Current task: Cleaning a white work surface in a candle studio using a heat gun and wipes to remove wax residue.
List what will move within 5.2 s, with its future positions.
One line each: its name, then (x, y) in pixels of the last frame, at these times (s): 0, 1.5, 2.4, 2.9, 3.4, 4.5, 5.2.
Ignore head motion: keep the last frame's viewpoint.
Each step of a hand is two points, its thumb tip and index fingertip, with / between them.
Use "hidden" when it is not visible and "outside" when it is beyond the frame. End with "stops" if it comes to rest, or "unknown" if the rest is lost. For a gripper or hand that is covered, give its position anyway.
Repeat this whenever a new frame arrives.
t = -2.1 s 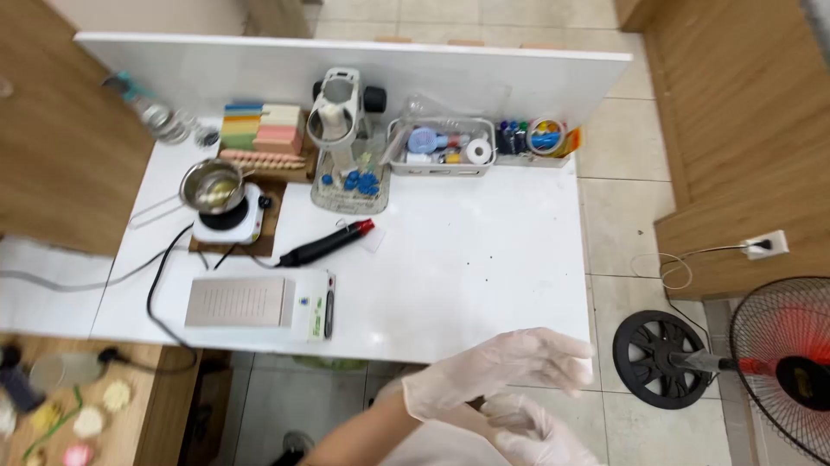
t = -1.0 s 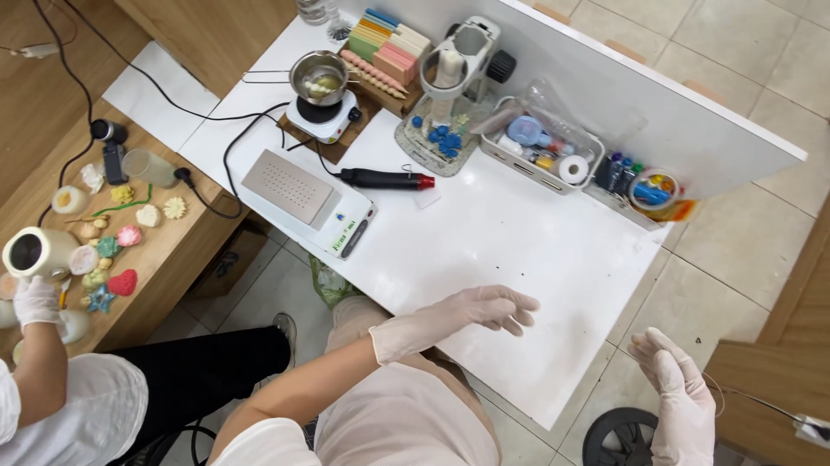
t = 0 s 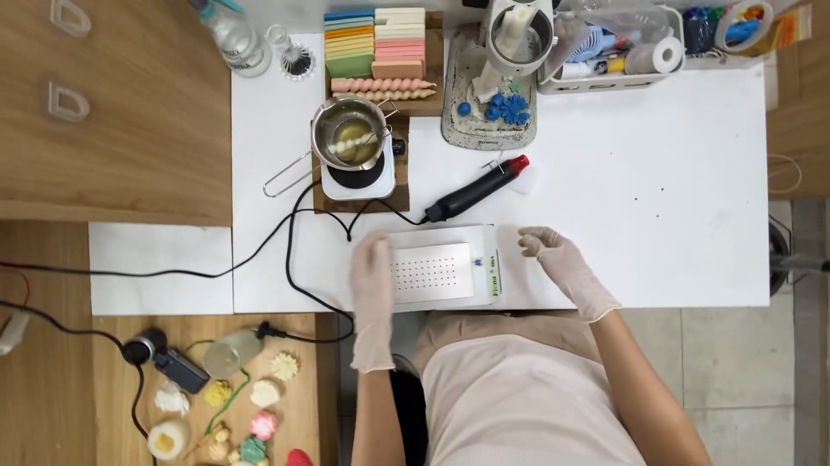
black heat gun with red tip: (476, 190) (465, 182) (489, 201) (495, 205) (484, 233) (479, 323) (432, 349)
folded white wipe: (524, 181) (578, 225) (650, 241) (645, 433) outside outside (667, 344)
left hand: (372, 242)/(372, 230) (451, 166)/(418, 176) (451, 195)/(441, 188) (471, 193)/(455, 181) (458, 219)/(447, 200) (478, 325)/(457, 312) (395, 347)/(394, 350)
right hand: (526, 240)/(521, 236) (598, 232)/(594, 235) (663, 255)/(655, 248) (645, 446)/(645, 455) outside outside (683, 354)/(693, 361)

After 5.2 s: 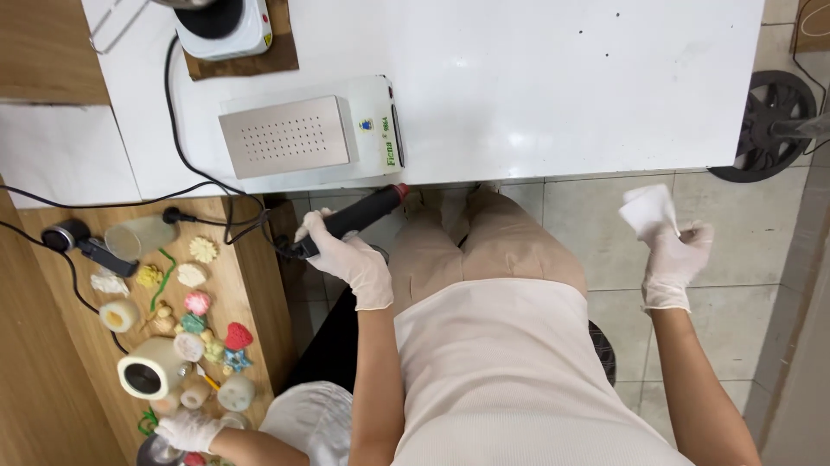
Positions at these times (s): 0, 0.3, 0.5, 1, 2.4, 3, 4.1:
black heat gun with red tip: (353, 217) (380, 215) (387, 208) (386, 200) (393, 201) (381, 204) (393, 201)
folded white wipe: (650, 212) (604, 202) (595, 214) (584, 225) (616, 191) hidden (448, 182)
left hand: (311, 216)/(313, 221) (350, 204)/(341, 212) (350, 199)/(349, 207) (354, 190)/(351, 196) (364, 192)/(359, 196) (341, 202)/(341, 204) (333, 210)/(337, 201)
right hand: (669, 223)/(680, 230) (616, 210)/(621, 200) (604, 222)/(606, 214) (590, 233)/(592, 223) (623, 197)/(634, 180) (432, 208)/(420, 193) (465, 201)/(441, 182)

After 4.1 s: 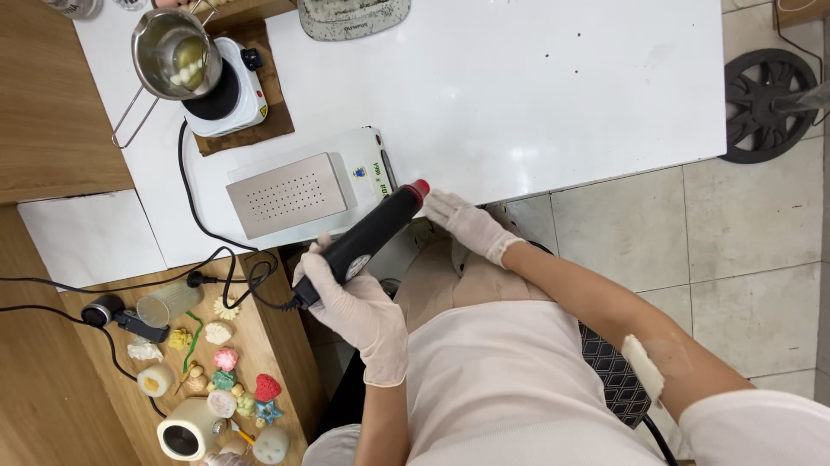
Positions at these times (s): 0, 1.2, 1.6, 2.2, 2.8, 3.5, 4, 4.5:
black heat gun with red tip: (363, 242) (365, 150) (352, 131) (330, 105) (331, 95) (328, 118) (344, 112) (372, 110)
folded white wipe: (429, 205) hidden (745, 299) (479, 152) (479, 155) (465, 146) (464, 144) (468, 140)
left hand: (307, 262)/(312, 252) (332, 140)/(320, 151) (320, 117)/(314, 123) (302, 88)/(298, 94) (313, 76)/(304, 82) (297, 97)/(293, 101) (315, 89)/(309, 100) (352, 93)/(341, 97)

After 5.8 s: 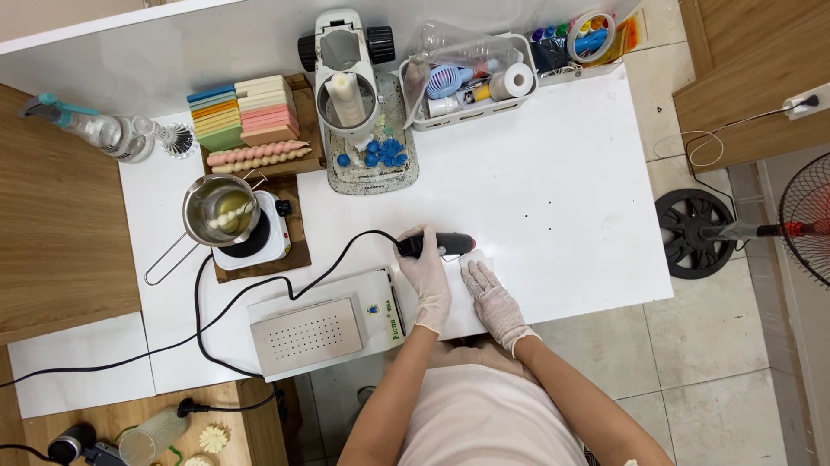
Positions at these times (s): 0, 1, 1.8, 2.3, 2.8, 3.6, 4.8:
black heat gun with red tip: (436, 245) (402, 210) (333, 245) (332, 254) (320, 270) (329, 273) (325, 288)
folded white wipe: (473, 264) (470, 259) (431, 190) (408, 238) (423, 228) (416, 226) (451, 264)
left hand: (428, 230)/(416, 231) (389, 199)/(377, 202) (309, 242)/(304, 247) (315, 251)/(308, 256) (292, 271)/(296, 269) (297, 274)/(296, 275) (300, 290)/(290, 288)
right hand: (480, 299)/(465, 269) (481, 293)/(463, 264) (444, 218)/(423, 194) (436, 262)/(404, 244) (446, 257)/(418, 238) (431, 255)/(409, 231) (473, 290)/(446, 268)

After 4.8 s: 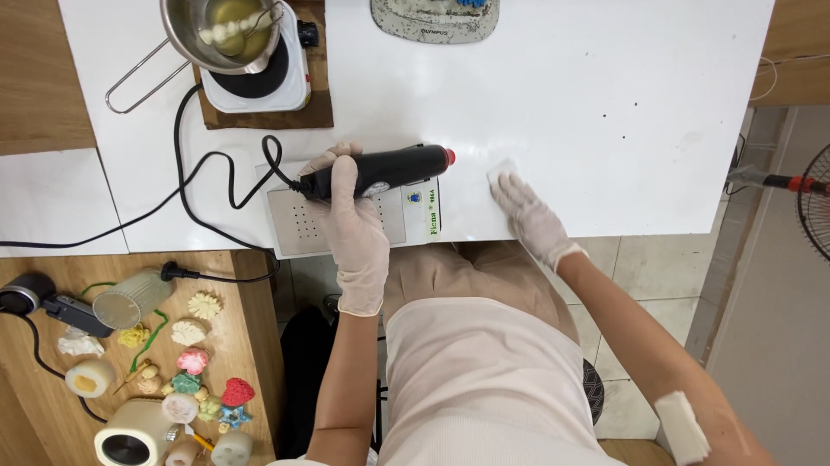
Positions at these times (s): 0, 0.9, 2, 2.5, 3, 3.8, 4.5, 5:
black heat gun with red tip: (379, 172) (416, 284) (422, 293) (429, 286) (435, 276) (463, 249) (510, 186) (422, 270)
folded white wipe: (503, 177) (485, 172) (492, 169) (501, 172) (512, 177) (503, 175) (568, 164) (519, 162)
left hand: (346, 166)/(331, 160) (386, 305)/(375, 297) (409, 295)/(393, 296) (413, 284)/(396, 283) (414, 270)/(403, 271) (439, 238)/(425, 236) (218, 445)/(201, 443) (394, 259)/(386, 256)
right hand: (518, 214)/(497, 181) (514, 201)/(480, 185) (514, 202)/(482, 180) (523, 208)/(493, 181) (530, 210)/(502, 180) (522, 209)/(503, 191) (501, 206)/(495, 197) (516, 188)/(510, 160)

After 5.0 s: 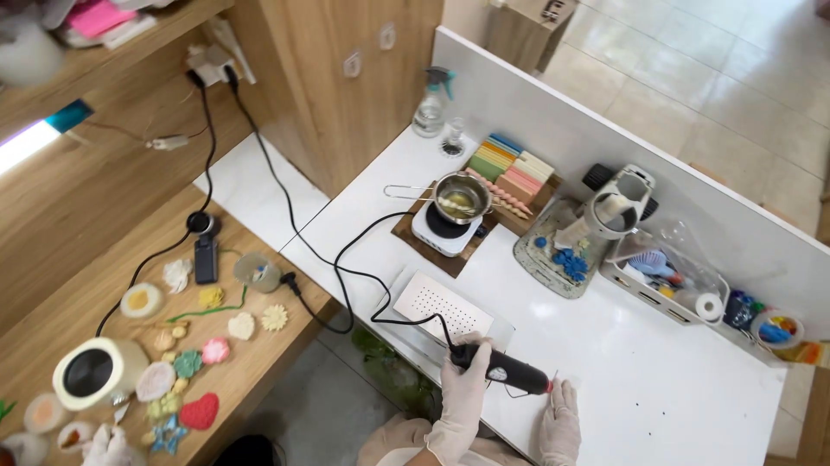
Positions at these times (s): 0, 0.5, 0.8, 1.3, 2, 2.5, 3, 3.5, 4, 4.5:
black heat gun with red tip: (501, 369) (485, 341) (486, 343) (489, 383) (513, 428) (497, 392) (504, 387) (496, 389) (493, 405) (502, 355)
folded white wipe: (564, 384) (569, 364) (586, 340) (766, 434) outside (601, 411) (612, 401) (596, 392) (570, 395) (566, 395)
left hand: (487, 348)/(483, 342) (471, 326)/(472, 321) (466, 327)/(467, 323) (474, 351)/(479, 354) (494, 399)/(485, 395) (484, 370)/(467, 361) (492, 362)/(470, 355) (489, 370)/(471, 365) (496, 396)/(483, 386) (505, 344)/(494, 338)
right hand: (552, 404)/(557, 378) (577, 373)/(577, 356) (598, 354)/(585, 335) outside/(744, 440) outside (618, 424)/(599, 397) (618, 415)/(605, 388) (608, 412)/(596, 382) (579, 431)/(563, 399) (574, 429)/(558, 398)

